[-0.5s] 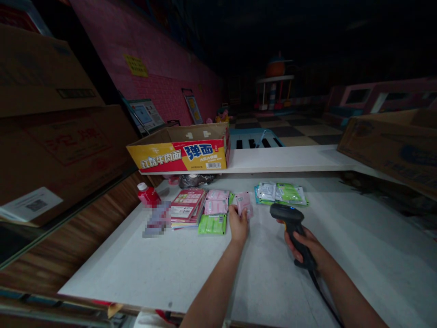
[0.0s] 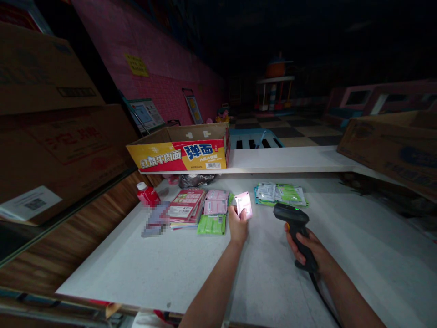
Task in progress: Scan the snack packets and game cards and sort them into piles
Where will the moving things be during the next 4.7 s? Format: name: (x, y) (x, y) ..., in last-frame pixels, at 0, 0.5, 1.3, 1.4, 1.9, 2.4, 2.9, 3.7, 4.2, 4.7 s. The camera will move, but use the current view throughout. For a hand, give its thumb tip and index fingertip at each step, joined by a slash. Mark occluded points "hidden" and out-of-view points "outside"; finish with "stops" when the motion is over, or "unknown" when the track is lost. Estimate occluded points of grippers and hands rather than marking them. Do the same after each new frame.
black handheld barcode scanner: (296, 230) (305, 223) (320, 218) (320, 217) (320, 216) (319, 216) (308, 223) (305, 227) (303, 224) (299, 228)
pink snack packet: (243, 204) (243, 205) (279, 189) (280, 186) (281, 188) (284, 191) stops
pink snack packet: (216, 207) (216, 207) (216, 207) (216, 207) (216, 207) (216, 207) (216, 207) (220, 204) (233, 199) (244, 201)
left hand: (243, 210)/(239, 210) (245, 207)/(239, 209) (276, 190)/(271, 191) (278, 189)/(275, 188) (278, 197)/(276, 191) (279, 198)/(282, 196) (242, 205)/(244, 199) (217, 214)/(217, 195) (232, 200)/(230, 202) (241, 205)/(242, 203)
right hand: (295, 233)/(288, 230) (302, 221)/(294, 218) (318, 213)/(310, 212) (318, 213)/(310, 212) (318, 212)/(310, 211) (318, 212)/(311, 211) (305, 219)/(296, 217) (303, 224)/(293, 221) (301, 222)/(292, 219) (298, 227)/(288, 224)

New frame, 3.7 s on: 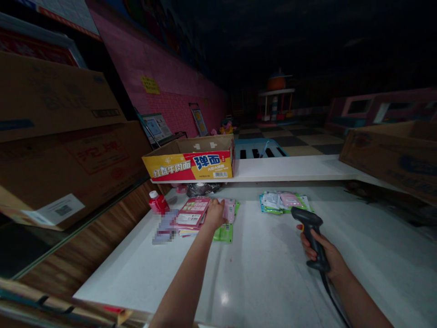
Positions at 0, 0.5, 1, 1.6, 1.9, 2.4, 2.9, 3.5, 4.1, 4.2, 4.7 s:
black handheld barcode scanner: (311, 233) (309, 231) (306, 234) (306, 236) (307, 234) (321, 228) (319, 227) (315, 229) stops
pink snack packet: (228, 211) (240, 206) (251, 208) (250, 208) (249, 209) (264, 202) (274, 195) stops
left hand: (225, 222)/(224, 203) (238, 207)/(237, 209) (248, 212)/(248, 210) (248, 213)/(249, 213) (247, 212)/(247, 212) (261, 204)/(260, 207) (269, 196)/(267, 198) (238, 205)/(240, 203) (225, 209)/(230, 198) (224, 209)/(230, 198) (223, 205)/(228, 197)
right hand: (309, 230)/(299, 228) (307, 229)/(299, 226) (305, 233)/(294, 231) (306, 237)/(296, 235) (305, 231)/(297, 231) (319, 223)/(312, 223) (315, 221)/(308, 222) (311, 225)/(303, 223) stops

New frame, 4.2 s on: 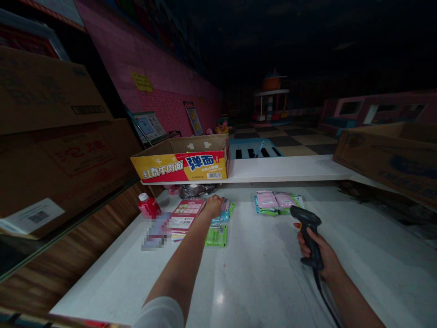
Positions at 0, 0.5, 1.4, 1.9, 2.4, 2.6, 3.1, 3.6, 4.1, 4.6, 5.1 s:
black handheld barcode scanner: (308, 231) (309, 233) (299, 236) (300, 239) (299, 239) (300, 240) (299, 240) (300, 241) (302, 235) (317, 231) (323, 228)
pink snack packet: (223, 203) (224, 206) (252, 214) (253, 213) (253, 213) (253, 213) (253, 212) (256, 212) (257, 212) (257, 210) (282, 194)
left hand: (219, 211)/(225, 200) (218, 207)/(222, 199) (254, 217)/(249, 212) (249, 220)/(249, 212) (250, 220)/(250, 212) (250, 219)/(249, 211) (249, 219)/(249, 209) (252, 220)/(253, 210) (254, 220)/(255, 215) (256, 215)/(251, 212) (276, 195)/(273, 192)
right hand: (305, 228)/(296, 225) (305, 229)/(297, 226) (297, 235)/(289, 233) (296, 239)/(290, 238) (294, 241)/(290, 239) (294, 244)/(290, 240) (293, 245)/(289, 241) (293, 247)/(289, 242) (297, 235)/(291, 231) (311, 224)/(305, 223) (319, 221)/(313, 220)

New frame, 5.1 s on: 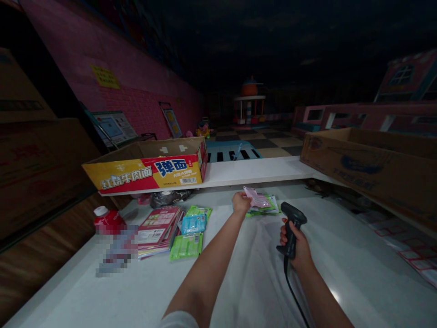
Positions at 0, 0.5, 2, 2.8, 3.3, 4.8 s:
black handheld barcode scanner: (292, 227) (292, 226) (292, 228) (284, 235) (273, 242) (289, 230)
pink snack packet: (256, 198) (259, 201) (269, 204) stops
blue snack packet: (193, 224) (193, 224) (193, 224) (199, 225) (220, 222) (243, 208)
left hand: (252, 198)/(249, 195) (259, 212)/(259, 206) (232, 218)/(234, 207) (192, 228)/(195, 220) (218, 228)/(221, 225) (243, 210)/(241, 215)
right hand: (288, 221)/(284, 220) (289, 221)/(284, 220) (288, 223)/(284, 222) (281, 232)/(274, 230) (270, 243)/(263, 238) (286, 227)/(280, 226)

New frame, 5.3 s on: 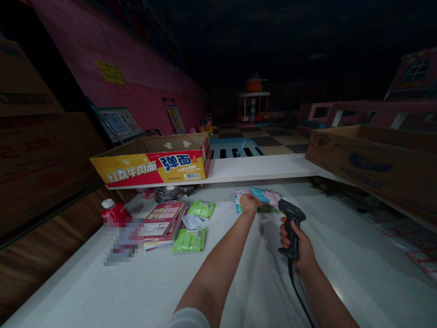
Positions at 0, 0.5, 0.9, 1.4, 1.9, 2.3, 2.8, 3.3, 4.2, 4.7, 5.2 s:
black handheld barcode scanner: (292, 226) (291, 227) (287, 231) (288, 233) (285, 232) (275, 240) (275, 240) (283, 232) (287, 228) (284, 233) (282, 236)
green snack packet: (190, 241) (190, 241) (190, 241) (190, 247) (220, 223) (222, 219) (223, 218) (223, 223) (251, 198) (249, 201) (249, 201)
left hand: (260, 196)/(257, 198) (245, 203)/(247, 203) (206, 236)/(212, 228) (187, 253)/(195, 231) (219, 224)/(221, 223) (223, 223)/(224, 222) (223, 223)/(224, 222) (221, 221)/(220, 227) (245, 200)/(243, 201) (217, 221)/(219, 218) (191, 251)/(198, 231)
right hand: (289, 221)/(284, 221) (288, 223)/(283, 223) (284, 228)/(279, 227) (284, 230)/(279, 228) (281, 229)/(275, 227) (273, 241)/(266, 238) (274, 244)/(266, 242) (281, 230)/(275, 230) (284, 224)/(279, 224) (282, 230)/(274, 228) (280, 234)/(272, 231)

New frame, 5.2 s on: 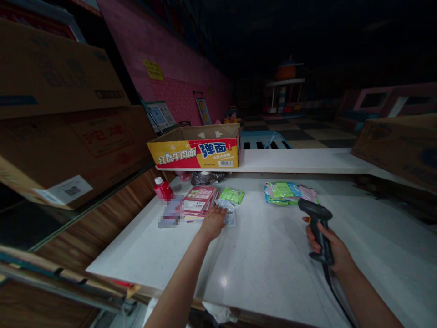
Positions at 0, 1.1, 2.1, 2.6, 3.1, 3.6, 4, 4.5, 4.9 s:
black handheld barcode scanner: (318, 226) (307, 228) (299, 235) (309, 226) (322, 221) (330, 220) (329, 218) (329, 218) (320, 222)
white snack packet: (228, 219) (246, 220) (249, 218) (246, 218) (261, 201) (287, 184) (290, 184) (294, 185) (294, 185)
left hand: (222, 226)/(228, 211) (244, 222)/(241, 209) (245, 215)/(243, 206) (239, 211)/(241, 210) (256, 202)/(253, 202) (281, 185)/(277, 183) (290, 195)/(290, 191) (292, 197)/(295, 193) (261, 200)/(263, 194)
right hand: (315, 224)/(306, 220) (305, 227)/(295, 223) (297, 241)/(290, 237) (307, 224)/(300, 223) (319, 217)/(312, 217) (327, 214)/(319, 214) (327, 213)/(319, 214) (327, 213)/(320, 213) (318, 219)/(309, 217)

